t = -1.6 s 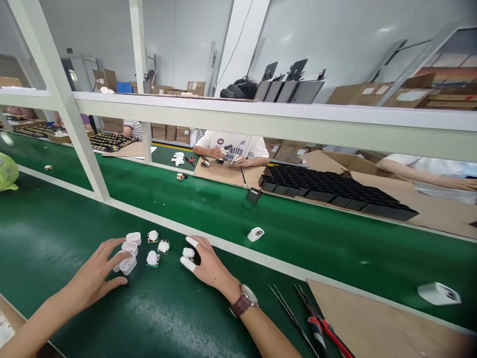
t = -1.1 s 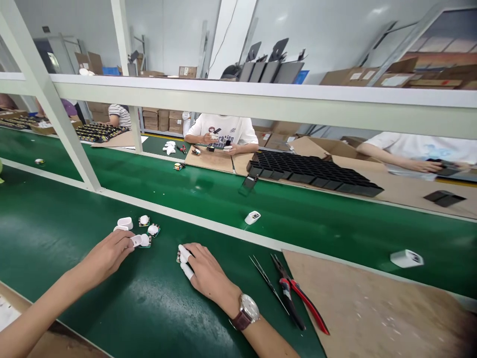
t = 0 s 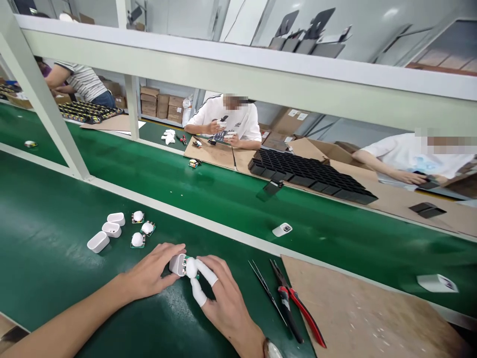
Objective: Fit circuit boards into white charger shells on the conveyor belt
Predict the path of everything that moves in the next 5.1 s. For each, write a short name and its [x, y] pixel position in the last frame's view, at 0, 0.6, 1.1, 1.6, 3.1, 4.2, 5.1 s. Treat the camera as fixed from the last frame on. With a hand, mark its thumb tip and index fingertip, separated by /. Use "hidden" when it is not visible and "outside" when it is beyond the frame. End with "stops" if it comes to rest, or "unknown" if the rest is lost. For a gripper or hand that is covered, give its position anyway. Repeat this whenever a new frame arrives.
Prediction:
white charger shell: [178, 265] [180, 269] [180, 270] [176, 272] [161, 186] [197, 205] [197, 205]
white charger shell: [112, 230] [112, 230] [112, 230] [112, 230] hidden [180, 259] [176, 258]
circuit board with white top: [191, 266] [186, 271] [180, 270] [180, 271] hidden hidden hidden
circuit board with white top: [148, 228] [148, 228] [148, 228] [148, 228] [148, 228] [193, 253] [193, 268]
left hand: [176, 273]/[186, 246] [177, 276]/[188, 252] [175, 279]/[183, 248] [173, 283]/[184, 249] [163, 187]/[161, 191] [183, 258]/[187, 254] [172, 271]/[182, 244]
right hand: [200, 277]/[195, 261] [199, 285]/[187, 275] [183, 280]/[176, 265] [182, 282]/[174, 271] [199, 249]/[193, 242] [201, 261]/[191, 252] [202, 278]/[191, 253]

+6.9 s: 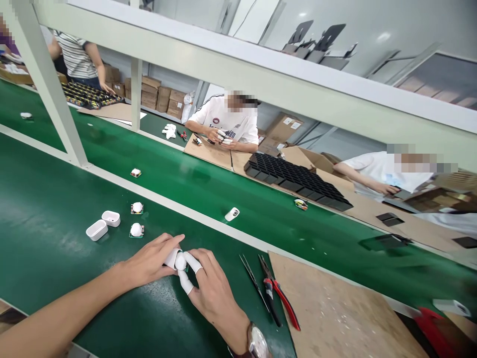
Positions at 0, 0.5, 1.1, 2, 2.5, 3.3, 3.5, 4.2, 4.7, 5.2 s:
white charger shell: [172, 259] [180, 258] [193, 249] [194, 247] [189, 252] [218, 262] [222, 199] [255, 213] stops
white charger shell: [111, 218] [111, 218] [111, 218] [111, 218] [111, 218] [111, 218] [111, 218] [115, 215] [174, 253] [173, 255]
circuit board with white top: [136, 173] [136, 173] [136, 173] [136, 173] [136, 173] [136, 173] [136, 173] [220, 205] [216, 257] [206, 254]
left hand: [175, 268]/[187, 236] [175, 270]/[187, 239] [176, 258]/[182, 245] [176, 257]/[178, 250] [177, 258]/[178, 249] [182, 262]/[184, 268] [175, 203]/[176, 205] [124, 209]/[122, 211] [179, 268]/[190, 247] [178, 272]/[186, 239]
right hand: [189, 270]/[182, 260] [183, 272]/[181, 265] [186, 263]/[184, 245] [185, 263]/[180, 250] [189, 261]/[183, 247] [200, 240]/[194, 233] [201, 241]/[194, 236] [204, 208]/[206, 198] [196, 263]/[194, 240] [196, 259]/[188, 246]

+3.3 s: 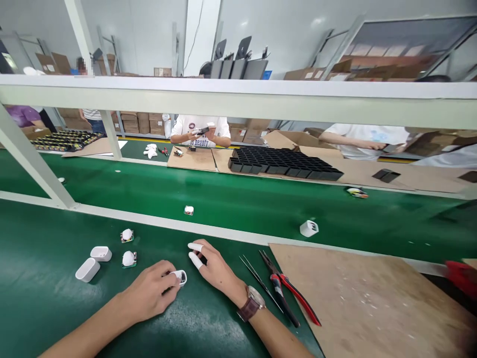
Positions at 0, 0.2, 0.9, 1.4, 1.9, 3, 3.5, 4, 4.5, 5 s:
white charger shell: [179, 277] [170, 215] [202, 220] stops
white charger shell: [101, 254] [101, 254] [103, 251] [164, 277] [165, 279] [163, 279] [166, 274] [169, 279] [170, 279] [172, 282]
circuit board with white top: [189, 210] [189, 210] [198, 216] [186, 268] [183, 268] [186, 267] [182, 272] [169, 278] stops
left hand: [176, 284]/[180, 290] [162, 223]/[164, 225] [112, 242]/[113, 244] [175, 291]/[183, 265] [175, 297]/[178, 257] [165, 297]/[172, 270] [169, 289]/[177, 276] [172, 286]/[175, 256] [173, 287]/[177, 259] [176, 291]/[179, 265]
right hand: [193, 255]/[186, 249] [194, 255]/[187, 252] [194, 220]/[195, 209] [194, 281]/[187, 256] [194, 277]/[183, 265] [195, 271]/[189, 256] [194, 280]/[187, 262] [190, 289]/[180, 271] [188, 291]/[177, 273] [187, 292]/[178, 282]

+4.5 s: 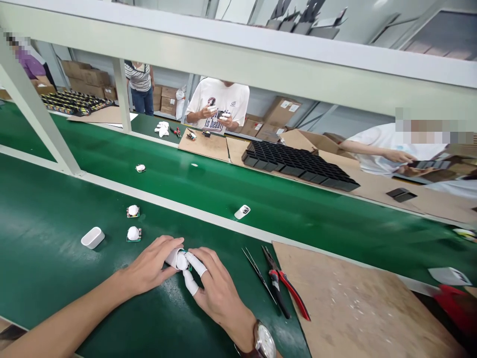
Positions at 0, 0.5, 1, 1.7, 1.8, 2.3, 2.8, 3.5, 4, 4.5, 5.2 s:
circuit board with white top: [140, 168] [140, 168] [140, 168] [140, 168] [154, 177] [186, 198] [160, 220] stops
left hand: [176, 264]/[184, 240] [178, 268]/[185, 245] [173, 262]/[179, 236] [189, 214]/[191, 200] [184, 195]/[187, 182] [182, 203]/[190, 193] [180, 265]/[188, 238] [175, 282]/[181, 235] [171, 263]/[180, 234] [171, 262]/[182, 236] [172, 267]/[180, 246]
right hand: [192, 271]/[185, 253] [191, 272]/[183, 262] [197, 263]/[193, 250] [187, 273]/[184, 264] [181, 277]/[177, 262] [200, 270]/[187, 253] [187, 278]/[181, 254] [191, 279]/[189, 247] [193, 265]/[188, 251] [189, 267]/[180, 260] [178, 271]/[172, 258]

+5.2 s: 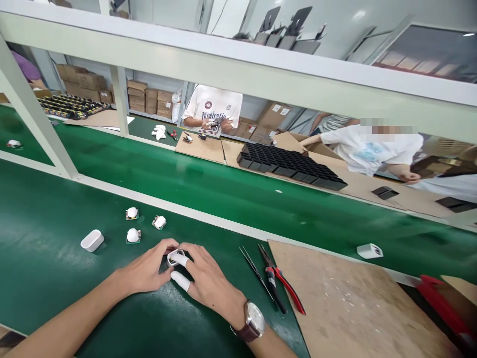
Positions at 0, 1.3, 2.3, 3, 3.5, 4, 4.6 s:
white charger shell: [176, 259] [193, 194] stops
white charger shell: [92, 241] [92, 241] [177, 251] [175, 254] [170, 260] [172, 259] [175, 259]
circuit board with white top: [159, 222] [159, 222] [189, 259] [191, 256] [187, 256] [182, 261] [178, 262]
left hand: [172, 268]/[180, 247] [139, 191]/[136, 179] [174, 261]/[185, 237] [172, 263]/[178, 229] [175, 281]/[179, 259] [180, 272]/[180, 252] [176, 267]/[181, 257]
right hand: [178, 271]/[172, 258] [189, 246]/[185, 233] [190, 274]/[184, 254] [198, 263]/[193, 248] [196, 263]/[191, 249] [193, 272]/[183, 257] [179, 272]/[174, 263]

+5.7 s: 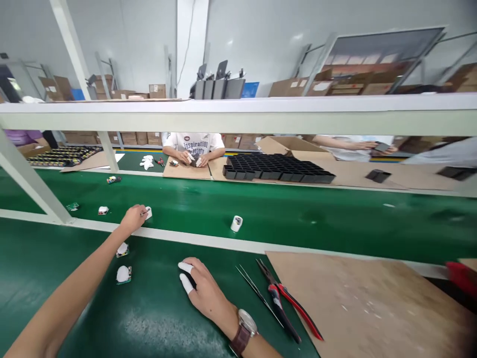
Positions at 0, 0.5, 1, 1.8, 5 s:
circuit board with white top: [103, 211] [111, 212] [99, 208] [170, 279] hidden
small green circuit board: [72, 207] [72, 207] [94, 223] [143, 260] hidden
left hand: [150, 212]/[149, 215] [119, 214]/[109, 208] [114, 210]/[109, 208] [142, 258]/[145, 241] unknown
right hand: [186, 275]/[178, 266] [183, 278]/[174, 267] [182, 276]/[175, 265] [174, 288]/[168, 263] unknown

